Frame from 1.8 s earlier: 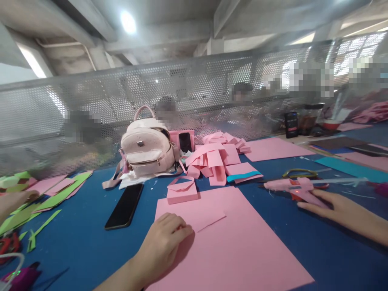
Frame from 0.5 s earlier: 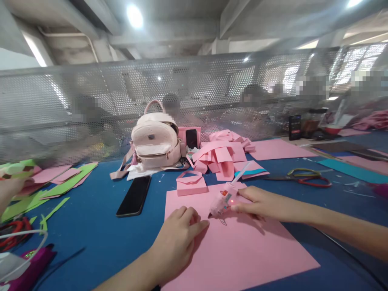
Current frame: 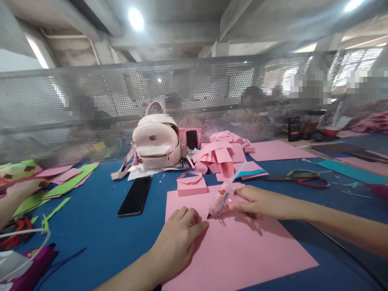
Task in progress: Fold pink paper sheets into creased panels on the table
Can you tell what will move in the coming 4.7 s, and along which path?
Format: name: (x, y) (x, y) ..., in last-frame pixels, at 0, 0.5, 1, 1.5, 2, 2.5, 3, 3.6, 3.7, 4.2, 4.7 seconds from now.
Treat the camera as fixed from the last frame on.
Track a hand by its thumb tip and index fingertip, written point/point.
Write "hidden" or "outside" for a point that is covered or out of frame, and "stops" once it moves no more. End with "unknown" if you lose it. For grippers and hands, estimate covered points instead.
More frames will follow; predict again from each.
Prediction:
pink hot glue gun: (226, 197) (225, 198) (228, 194) (234, 192) (239, 191) (246, 190) (249, 189) (252, 191) (254, 191) (255, 188) (262, 179)
right hand: (228, 206)/(242, 214) (228, 204)/(243, 212) (232, 201)/(254, 213) (238, 199)/(259, 211) (244, 196)/(267, 212) (248, 195)/(273, 213) (253, 195)/(276, 213) (254, 195)/(273, 211) (255, 196)/(271, 209) (257, 196)/(277, 210) (265, 182)/(271, 197)

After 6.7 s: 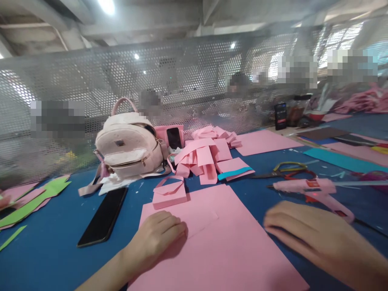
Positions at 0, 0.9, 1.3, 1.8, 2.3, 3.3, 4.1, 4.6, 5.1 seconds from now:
narrow pink paper strip: (199, 223) (202, 222) (201, 220) (201, 220) (200, 220) (201, 217) (200, 213) (195, 214) (201, 216)
left hand: (183, 231)/(188, 228) (190, 237)/(184, 229) (186, 234)/(183, 230) (187, 236)/(185, 227) (184, 233)/(184, 225) (185, 229)/(187, 221) (183, 224)/(186, 219) (181, 223)/(184, 218) (167, 200)/(167, 201)

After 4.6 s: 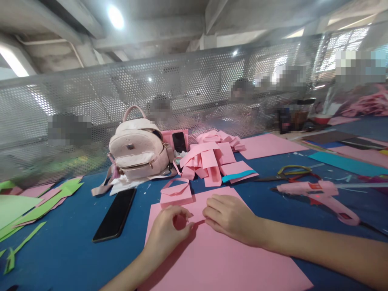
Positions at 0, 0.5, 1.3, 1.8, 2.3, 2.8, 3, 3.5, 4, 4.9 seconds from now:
narrow pink paper strip: (201, 215) (206, 217) (207, 202) (185, 225) (184, 225) (184, 232) stops
small pink paper handbag with handle: (176, 195) (176, 195) (182, 211) (181, 221) (180, 222) (180, 226) stops
left hand: (188, 222)/(190, 218) (175, 199)/(175, 201) (173, 197)/(174, 198) (170, 197)/(173, 199) (169, 199)/(171, 200) (168, 201)/(171, 202) (168, 201)/(171, 203) (168, 200)/(171, 202) (168, 201)/(170, 203) (166, 202)/(167, 203)
right hand: (207, 214)/(210, 218) (209, 213)/(212, 219) (214, 204)/(215, 208) (188, 223)/(187, 224) (188, 219)/(186, 221) (188, 217)/(191, 221) (189, 216)/(191, 221) (187, 215)/(190, 219) (187, 216)/(189, 220) (205, 244)/(189, 233)

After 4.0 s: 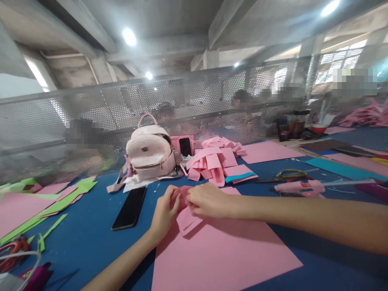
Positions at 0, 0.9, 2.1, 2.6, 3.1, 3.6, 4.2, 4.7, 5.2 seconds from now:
small pink paper handbag with handle: (190, 217) (190, 214) (198, 206) (197, 207) (200, 208) (204, 204) (199, 208) (201, 205) (203, 212)
left hand: (180, 194)/(181, 196) (178, 194)/(179, 196) (196, 209)/(176, 185) (209, 218)/(184, 186) (206, 218)/(187, 187) (195, 211)/(187, 191) (206, 222)/(189, 190) (199, 216)/(195, 196) (212, 222)/(189, 187)
right hand: (196, 207)/(198, 210) (212, 228)/(198, 220) (213, 203)/(206, 194) (214, 218)/(204, 199) (216, 218)/(204, 200) (218, 208)/(206, 192) (213, 217)/(201, 200) (214, 208)/(204, 196) (216, 222)/(201, 204)

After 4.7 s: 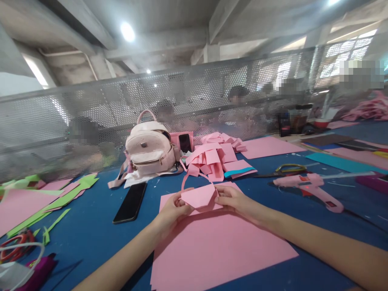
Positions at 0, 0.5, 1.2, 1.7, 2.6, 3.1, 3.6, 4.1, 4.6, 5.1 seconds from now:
small pink paper handbag with handle: (199, 199) (201, 206) (202, 198) (202, 202) (202, 199) (200, 200) (203, 194) (204, 189) (200, 202) (199, 199)
left hand: (197, 209)/(194, 191) (210, 215)/(188, 181) (196, 204)/(188, 182) (206, 211)/(189, 182) (199, 203)/(191, 185) (198, 205)/(190, 185) (190, 195)/(184, 185) (193, 197)/(181, 180) (212, 218)/(179, 178) (206, 219)/(177, 177)
right hand: (212, 201)/(202, 190) (213, 215)/(199, 198) (215, 204)/(203, 188) (211, 212)/(201, 195) (214, 199)/(204, 188) (214, 201)/(203, 187) (215, 197)/(206, 184) (217, 192)/(209, 182) (206, 222)/(196, 211) (220, 196)/(220, 187)

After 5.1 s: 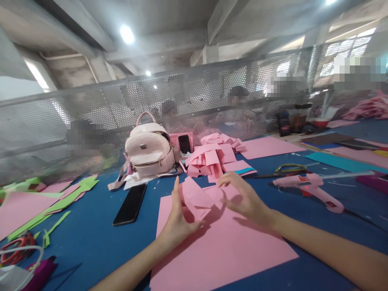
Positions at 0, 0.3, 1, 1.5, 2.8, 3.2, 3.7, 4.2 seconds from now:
small pink paper handbag with handle: (198, 200) (209, 209) (208, 202) stops
left hand: (205, 220)/(176, 179) (215, 239)/(189, 182) (209, 228)/(193, 187) (208, 225)/(198, 197) (211, 230)/(206, 207) (206, 225)/(196, 188) (207, 222)/(205, 207) (204, 220)/(204, 213)
right hand: (219, 197)/(219, 188) (215, 236)/(202, 185) (213, 220)/(204, 191) (215, 209)/(206, 185) (216, 195)/(208, 180) stops

